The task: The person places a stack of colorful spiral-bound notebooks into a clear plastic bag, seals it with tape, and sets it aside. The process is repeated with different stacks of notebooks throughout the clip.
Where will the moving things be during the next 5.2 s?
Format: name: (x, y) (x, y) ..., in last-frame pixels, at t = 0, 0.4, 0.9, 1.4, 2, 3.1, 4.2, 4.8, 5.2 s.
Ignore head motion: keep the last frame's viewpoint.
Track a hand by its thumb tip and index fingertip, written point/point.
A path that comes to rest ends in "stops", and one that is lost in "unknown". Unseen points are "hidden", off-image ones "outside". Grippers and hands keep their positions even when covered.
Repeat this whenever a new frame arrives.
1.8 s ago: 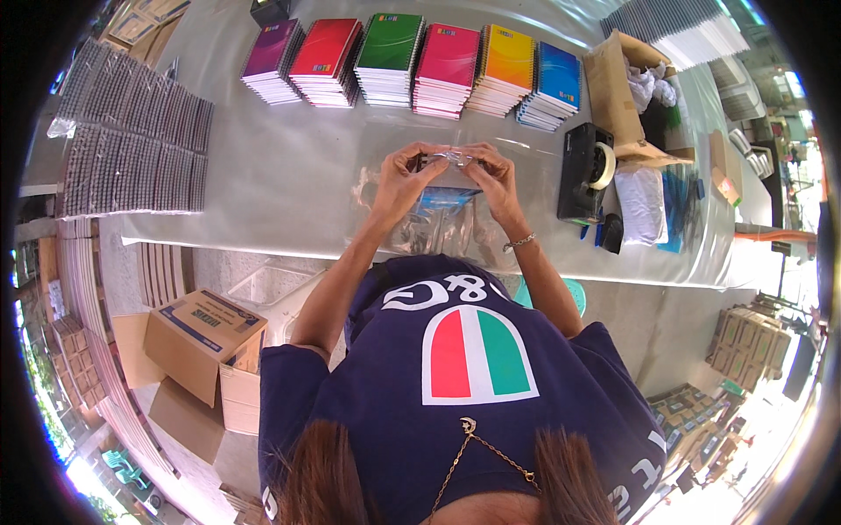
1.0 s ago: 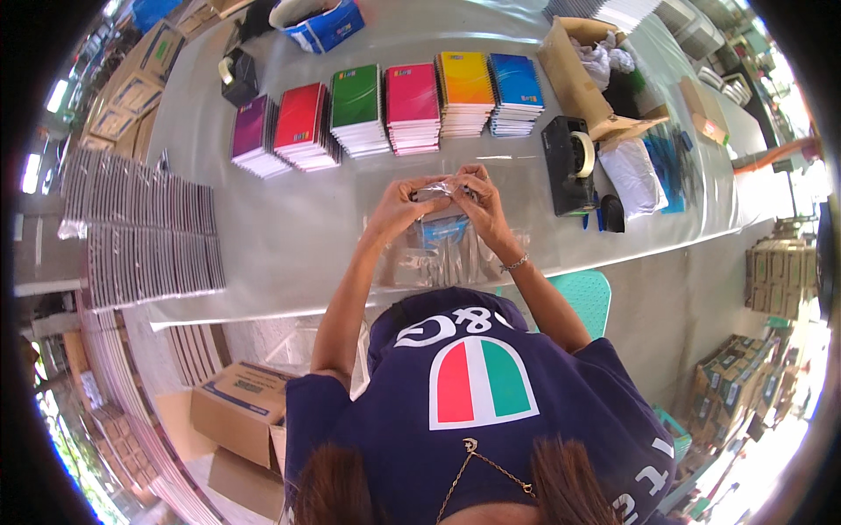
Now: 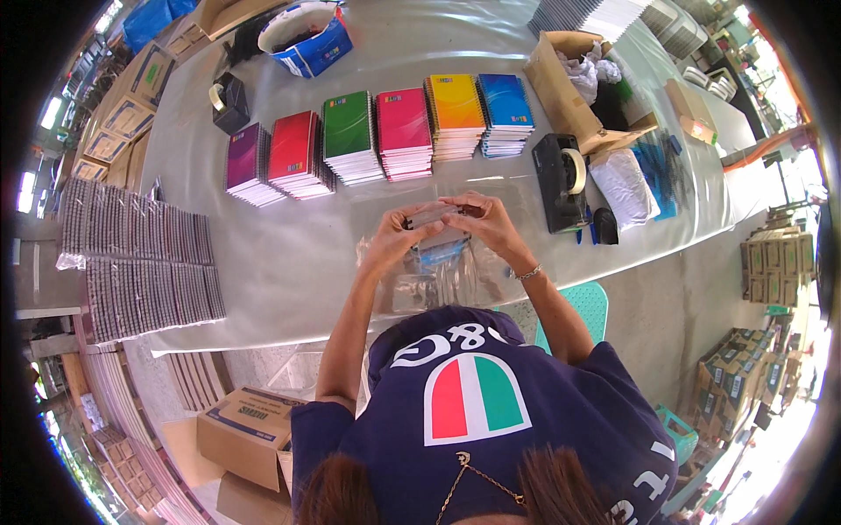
plastic-wrapped pack of notebooks: (440, 231) (440, 240) (438, 242) (442, 235) (437, 237) (444, 236) (445, 226) (258, 270) (221, 239)
left hand: (438, 228)/(443, 212) (426, 232)/(437, 216) (426, 247)/(443, 224) (433, 250)/(444, 241) (428, 248)/(432, 247) (439, 250)/(444, 247) (452, 245)/(448, 197) (265, 298)/(250, 271) (233, 264)/(219, 244)
right hand: (448, 220)/(441, 204) (447, 225)/(441, 210) (452, 245)/(449, 226) (583, 205)/(580, 207) (584, 233)/(579, 239) (452, 235)/(455, 251) (469, 253)/(483, 262) (517, 232)/(529, 241) (493, 225)/(507, 229)

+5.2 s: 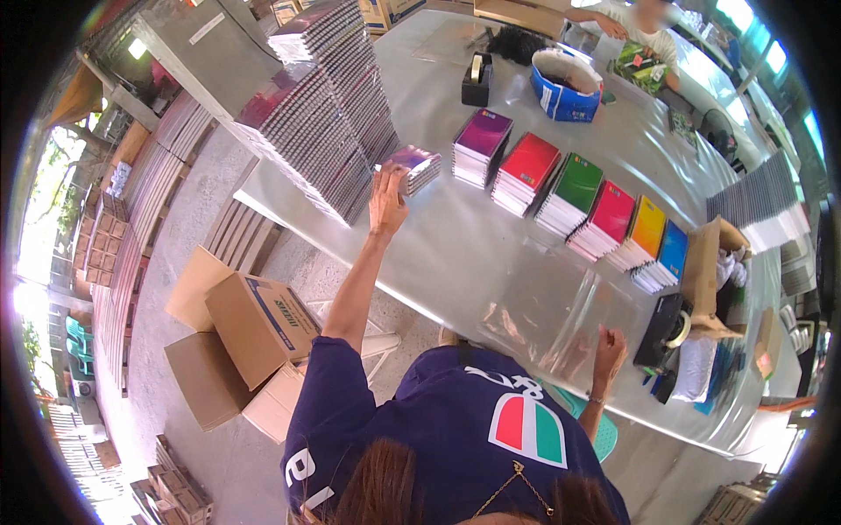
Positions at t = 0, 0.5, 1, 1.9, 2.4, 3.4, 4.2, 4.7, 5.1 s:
plastic-wrapped pack of notebooks: (410, 171) (282, 91) (272, 77) stops
left hand: (397, 196)/(404, 172) (257, 150)/(230, 120) (239, 124)/(229, 88) (227, 131)/(210, 101) (507, 311)/(513, 279) (502, 304)/(506, 279) (510, 306)/(518, 281) (510, 301)/(518, 277) (500, 304)/(504, 283)
right hand: (602, 329)/(607, 339) (605, 327)/(608, 339) (594, 321)/(596, 333) (593, 338)/(595, 339) (587, 359)/(598, 354) (674, 258)/(681, 257) (669, 253)/(674, 250) stops

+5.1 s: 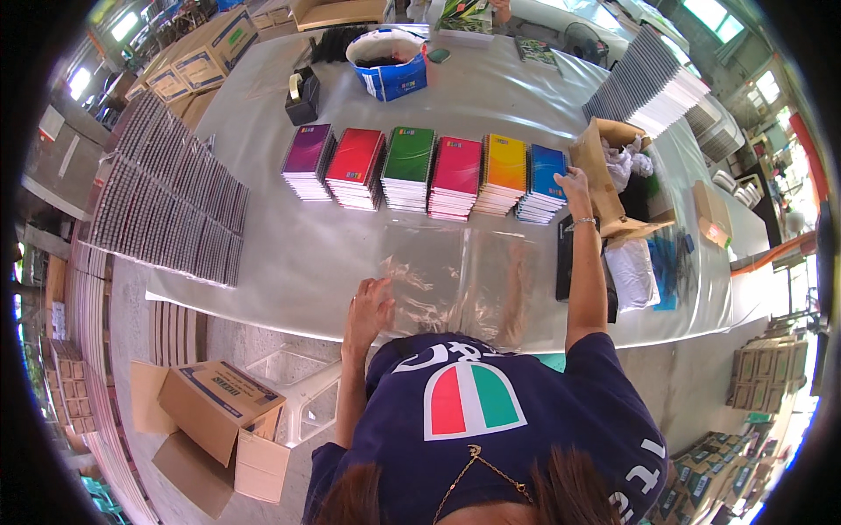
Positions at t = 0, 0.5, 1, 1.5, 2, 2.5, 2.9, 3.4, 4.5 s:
blue spiral notebook: (548, 172) (545, 168) (553, 165) (433, 252) (390, 270) (391, 238) (377, 247) (399, 260) (383, 286)
yellow spiral notebook: (506, 163) (506, 163) (506, 163) (506, 163) (506, 163) (482, 149) (399, 218) (397, 234) (404, 264)
pink spiral notebook: (457, 165) (457, 165) (457, 165) (457, 165) (457, 165) (457, 165) (457, 165) (473, 159) (372, 259)
left hand: (390, 300)/(385, 278) (392, 307)/(388, 284) (394, 320)/(390, 299) (406, 261)/(411, 236) (380, 267)/(391, 259) (384, 232)/(395, 227) (377, 225)/(389, 217) (380, 235)/(390, 229) (377, 271)/(382, 260)
right hand: (553, 171)/(560, 167) (558, 172)/(568, 158) (560, 167)/(573, 156) (446, 254)/(455, 222) (517, 165)/(539, 161) (493, 163)/(495, 145) (414, 229)/(419, 211) (495, 185)/(492, 171) (394, 183)/(391, 154)

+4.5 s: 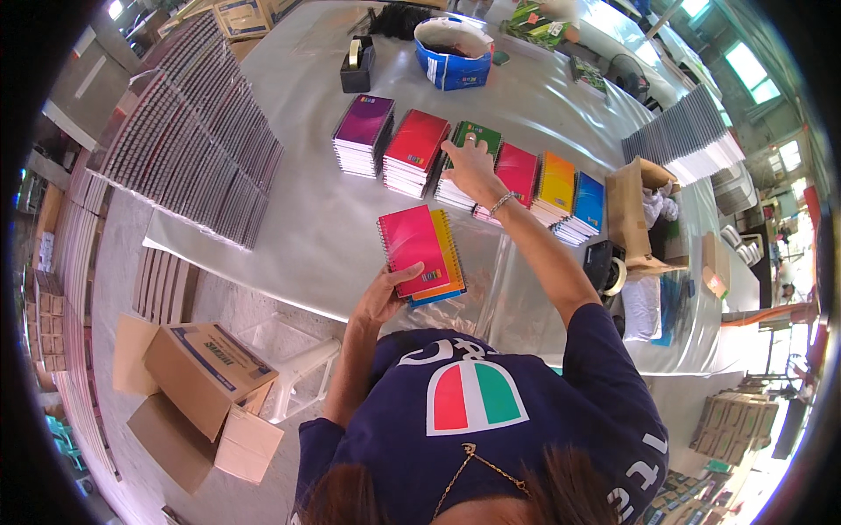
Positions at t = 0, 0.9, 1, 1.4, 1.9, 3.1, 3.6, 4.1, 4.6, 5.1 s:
blue spiral notebook: (431, 281) (427, 275) (427, 275) hidden hidden hidden (391, 254) (416, 268) (454, 295) (488, 319)
yellow spiral notebook: (443, 260) (437, 246) (438, 243) (430, 231) (406, 217) (374, 222) (367, 217) (396, 219) (491, 280) (487, 311)
pink spiral notebook: (414, 249) (407, 243) (405, 240) (391, 222) (372, 224) hidden (342, 223) (366, 220) (470, 266) (491, 303)
green spiral notebook: (476, 147) (472, 115) (436, 111) (411, 272) (405, 264) (406, 295) (401, 293) (414, 304) (458, 360) (492, 297)
red spiral notebook: (417, 139) (417, 139) (417, 139) (417, 139) (419, 135) (366, 266) (365, 265) (379, 269) (450, 269) (495, 291)
purple spiral notebook: (364, 119) (364, 119) (364, 119) (364, 119) (364, 119) (363, 122) (366, 119) (364, 139) (457, 311) (505, 284)
left hand: (422, 264)/(422, 252) (401, 246)/(414, 240) (369, 231)/(408, 228) (396, 242)/(409, 239) (385, 252)/(396, 246) (354, 263)/(368, 256) (349, 257)/(361, 250) (333, 253)/(374, 243) (447, 276)/(462, 286) (488, 330)/(487, 255)
right hand: (441, 176)/(444, 145) (496, 111)/(486, 95) (490, 121)/(473, 97) (425, 175)/(408, 164) (411, 142)/(444, 101) (339, 135)/(344, 105) (337, 138)/(331, 125) (412, 137)/(405, 119) (477, 332)/(463, 308) (489, 328)/(505, 289)

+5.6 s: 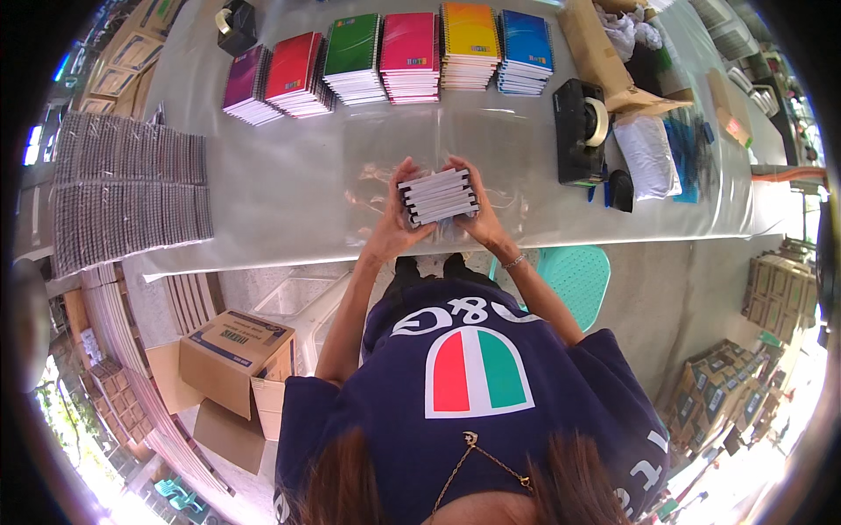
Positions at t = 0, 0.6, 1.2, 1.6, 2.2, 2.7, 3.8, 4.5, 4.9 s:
blue spiral notebook: (442, 215) (431, 213) (430, 209) (432, 179) stops
left hand: (438, 223)/(410, 161) (423, 218)/(398, 166) (421, 214)/(395, 169) (421, 181)/(404, 155) (419, 175)/(403, 157) (421, 174)/(406, 158) (373, 194)/(363, 178) (377, 205)/(357, 178) (409, 222)/(400, 197)
right hand: (451, 215)/(455, 157) (449, 217)/(451, 168) (446, 212)/(465, 162) (450, 191)/(451, 166) (447, 183)/(452, 172) (449, 186)/(459, 173) (491, 209)/(506, 188) (501, 209)/(505, 193) (456, 222)/(469, 200)

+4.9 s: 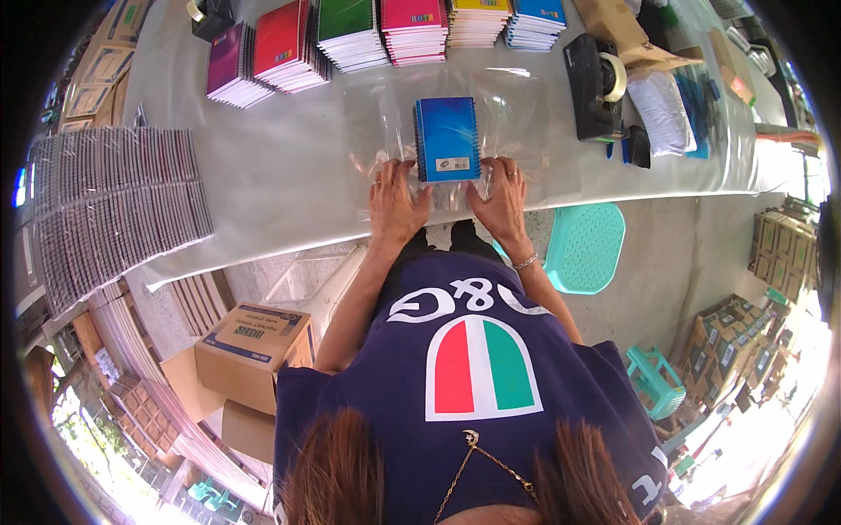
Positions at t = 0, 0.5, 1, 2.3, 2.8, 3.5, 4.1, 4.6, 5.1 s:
left hand: (425, 188)/(413, 163) (426, 182)/(411, 159) (384, 140)/(357, 126) (404, 119)/(396, 124) (439, 126)/(433, 126) (416, 155)/(431, 131) (448, 168)/(448, 110) (457, 171)/(454, 113) (455, 164)/(446, 99)
right hand: (474, 185)/(486, 161) (470, 183)/(483, 160) (517, 136)/(526, 128) (490, 124)/(492, 129) (463, 130)/(468, 131) (453, 128)/(462, 128) (460, 126)/(463, 126) (460, 125)/(457, 122) (453, 162)/(450, 117)

